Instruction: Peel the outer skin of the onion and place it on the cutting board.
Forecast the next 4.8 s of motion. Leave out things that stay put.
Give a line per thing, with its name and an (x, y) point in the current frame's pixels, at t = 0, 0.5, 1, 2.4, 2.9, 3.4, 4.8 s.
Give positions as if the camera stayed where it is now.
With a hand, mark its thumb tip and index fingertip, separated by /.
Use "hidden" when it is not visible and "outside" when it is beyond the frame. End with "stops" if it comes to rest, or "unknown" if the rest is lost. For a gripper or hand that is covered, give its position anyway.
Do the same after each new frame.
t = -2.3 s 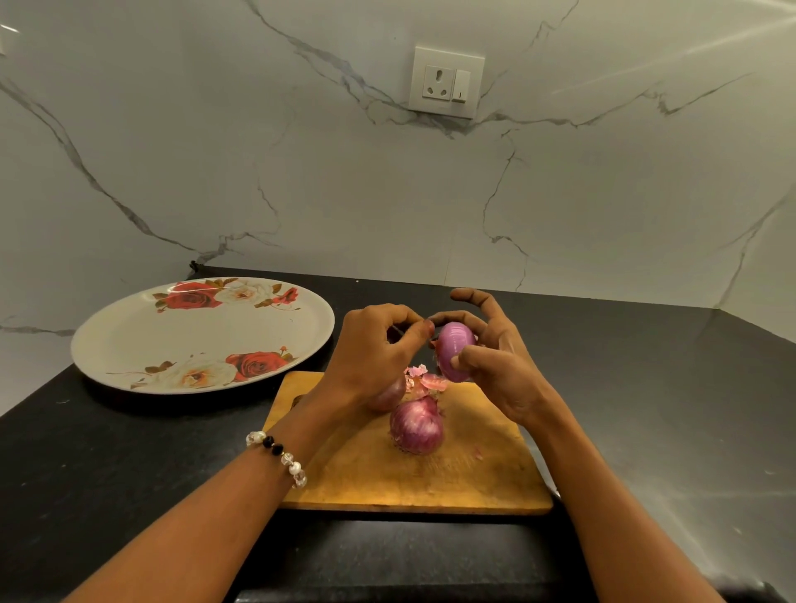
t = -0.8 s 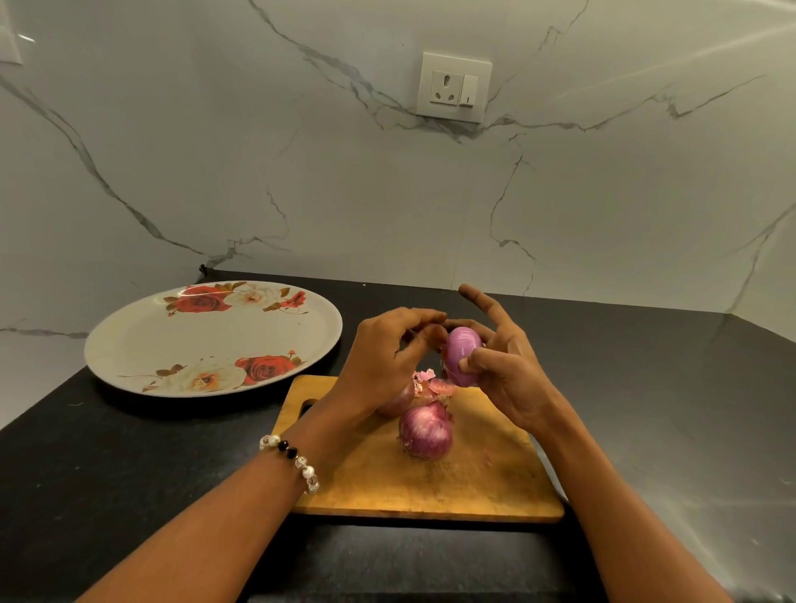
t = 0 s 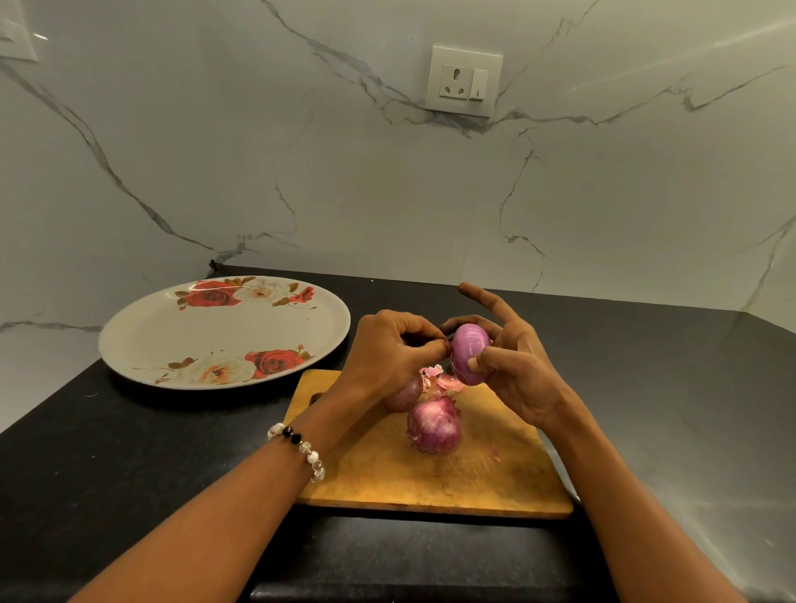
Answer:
peeled purple onion: (470, 352) (484, 340) (474, 341) (482, 365) (477, 375) stops
left hand: (445, 341)/(445, 333) (440, 312)/(445, 323) (453, 323)/(452, 303) (464, 356)/(466, 328) (459, 359)/(456, 347) (460, 365)/(464, 344) (453, 368)/(453, 364)
right hand: (464, 366)/(459, 292) (484, 343)/(474, 277) (478, 327)/(463, 291) (469, 387)/(483, 335) (464, 401)/(484, 340) (476, 391)/(491, 339) (472, 399)/(486, 340)

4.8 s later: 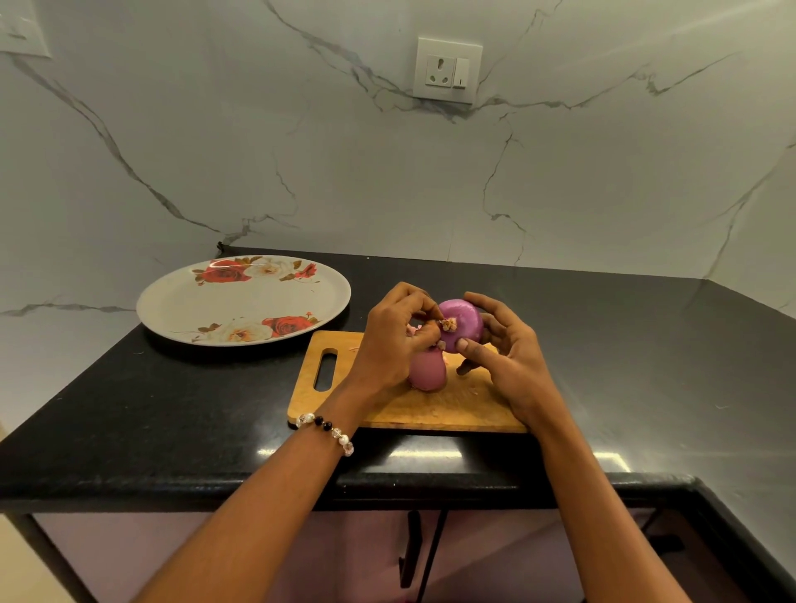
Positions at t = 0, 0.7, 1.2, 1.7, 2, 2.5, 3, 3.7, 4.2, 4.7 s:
left hand: (438, 321)/(438, 317) (447, 319)/(443, 307) (441, 319)/(435, 314) (432, 320)/(431, 317) (421, 316)/(421, 312) (444, 324)/(440, 310) (439, 321)/(433, 316) (430, 323)/(431, 318) (449, 320)/(444, 306) (439, 320)/(438, 316)

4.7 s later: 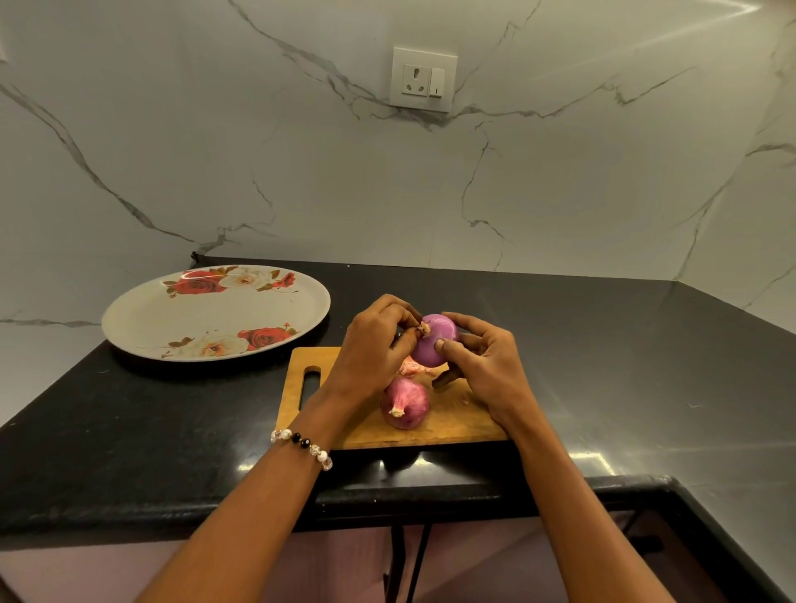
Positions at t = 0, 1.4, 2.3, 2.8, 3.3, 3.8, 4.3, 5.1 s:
peeled purple onion: (434, 339) (454, 324) (438, 339) (435, 338) (434, 340) (435, 337) (443, 337) (438, 341)
left hand: (418, 329)/(418, 325) (402, 312)/(405, 300) (420, 344)/(422, 324) (420, 340)/(415, 327) (420, 331)/(417, 318) (408, 315)/(407, 310) (417, 320)/(424, 298) (411, 319)/(415, 311)
right hand: (436, 344)/(443, 315) (462, 329)/(463, 305) (439, 343)/(446, 311) (429, 349)/(443, 309) (417, 357)/(428, 302) (422, 357)/(429, 305) (427, 359)/(444, 311) (416, 357)/(438, 316)

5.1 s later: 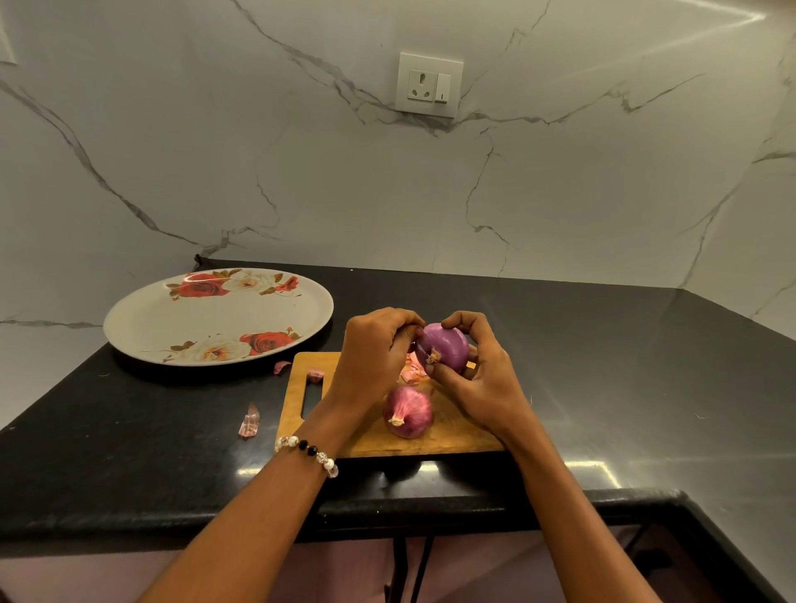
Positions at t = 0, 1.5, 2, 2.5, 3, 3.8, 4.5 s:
peeled purple onion: (443, 348) (447, 351) (451, 344) (448, 348) (447, 348) (458, 342) (457, 356)
left hand: (415, 325)/(419, 317) (429, 342)/(426, 329) (426, 332)/(424, 322) (425, 335)/(425, 321) (418, 338)/(417, 327) (418, 328)/(416, 316) (435, 355)/(431, 345)
right hand: (421, 364)/(443, 323) (429, 368)/(434, 324) (434, 357)/(447, 315) (430, 364)/(443, 318) (430, 366)/(442, 318) (444, 343)/(462, 310) (448, 346)/(444, 319)

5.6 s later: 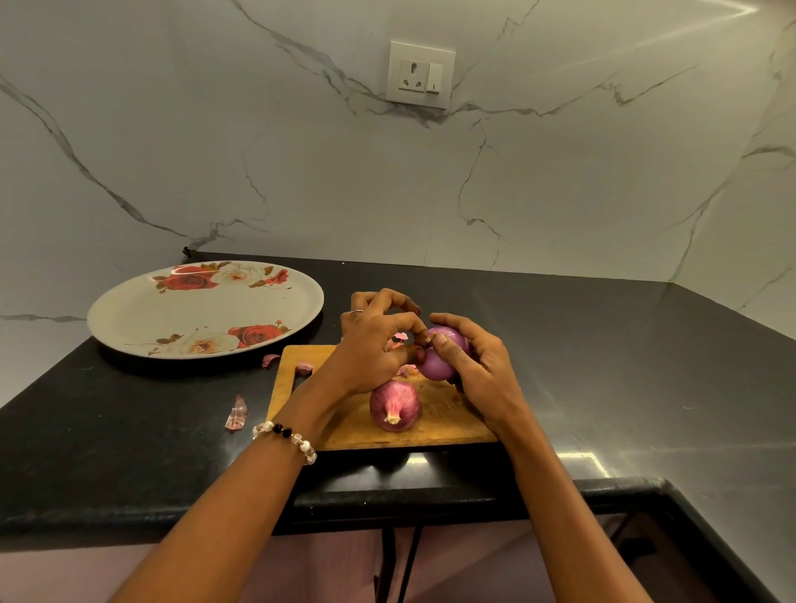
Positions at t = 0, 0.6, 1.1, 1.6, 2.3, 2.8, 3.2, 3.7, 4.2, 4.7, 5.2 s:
peeled purple onion: (440, 353) (439, 354) (443, 346) (444, 344) (432, 343) (430, 345) (432, 343) (436, 343) (449, 338) (439, 348) (436, 349)
left hand: (420, 348)/(425, 337) (418, 344)/(430, 340) (425, 329)/(431, 325) (412, 340)/(410, 335) (412, 340)/(403, 333) (401, 348)/(396, 345) (388, 329)/(384, 332) (376, 313)/(371, 312) (399, 331)/(394, 323) (426, 344)/(421, 335) (427, 346)/(423, 339)
right hand: (437, 337)/(430, 318) (437, 335)/(431, 323) (452, 327)/(438, 316) (442, 330)/(445, 315) (421, 350)/(432, 315) (421, 350)/(430, 317) (428, 343)/(434, 313) (431, 341)/(438, 312) (456, 327)/(455, 311) (442, 333)/(437, 316) (436, 340)/(431, 319)

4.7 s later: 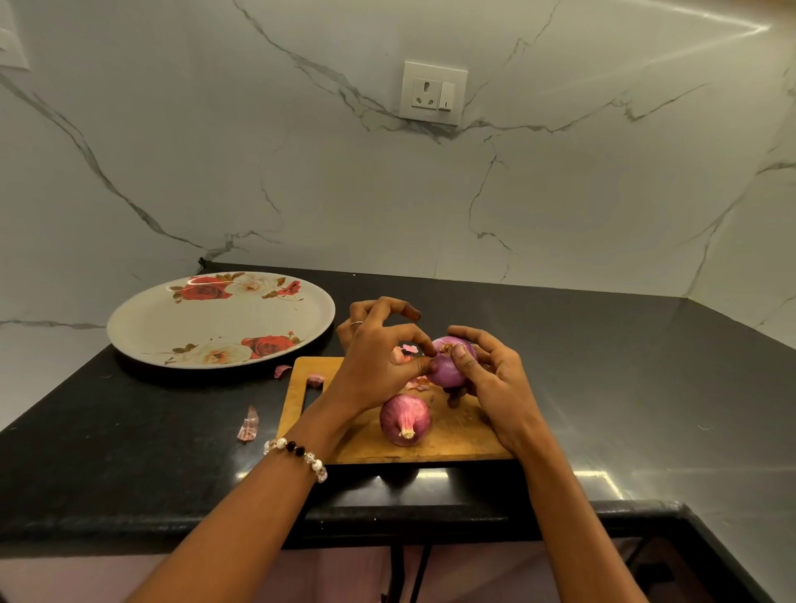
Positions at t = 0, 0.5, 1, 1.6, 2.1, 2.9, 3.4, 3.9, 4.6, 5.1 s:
thin strip of onion skin: hidden hidden hidden hidden hidden hidden hidden (426, 337) (416, 329) (394, 318)
left hand: (437, 358)/(432, 349) (438, 360)/(434, 353) (424, 361)/(438, 356) (426, 361)/(443, 361) (423, 349)/(437, 350) (428, 354)/(425, 349) (416, 341)/(426, 341) (411, 322)/(422, 322) (395, 307)/(404, 307) (378, 297)/(376, 294)
right hand: (453, 348)/(448, 330) (447, 354)/(442, 333) (445, 358)/(437, 338) (443, 357)/(436, 340) (451, 350)/(440, 340) (450, 351)/(441, 341) (456, 349)/(447, 341) (472, 338)/(456, 331) (470, 340)/(453, 321) (467, 343)/(451, 323)

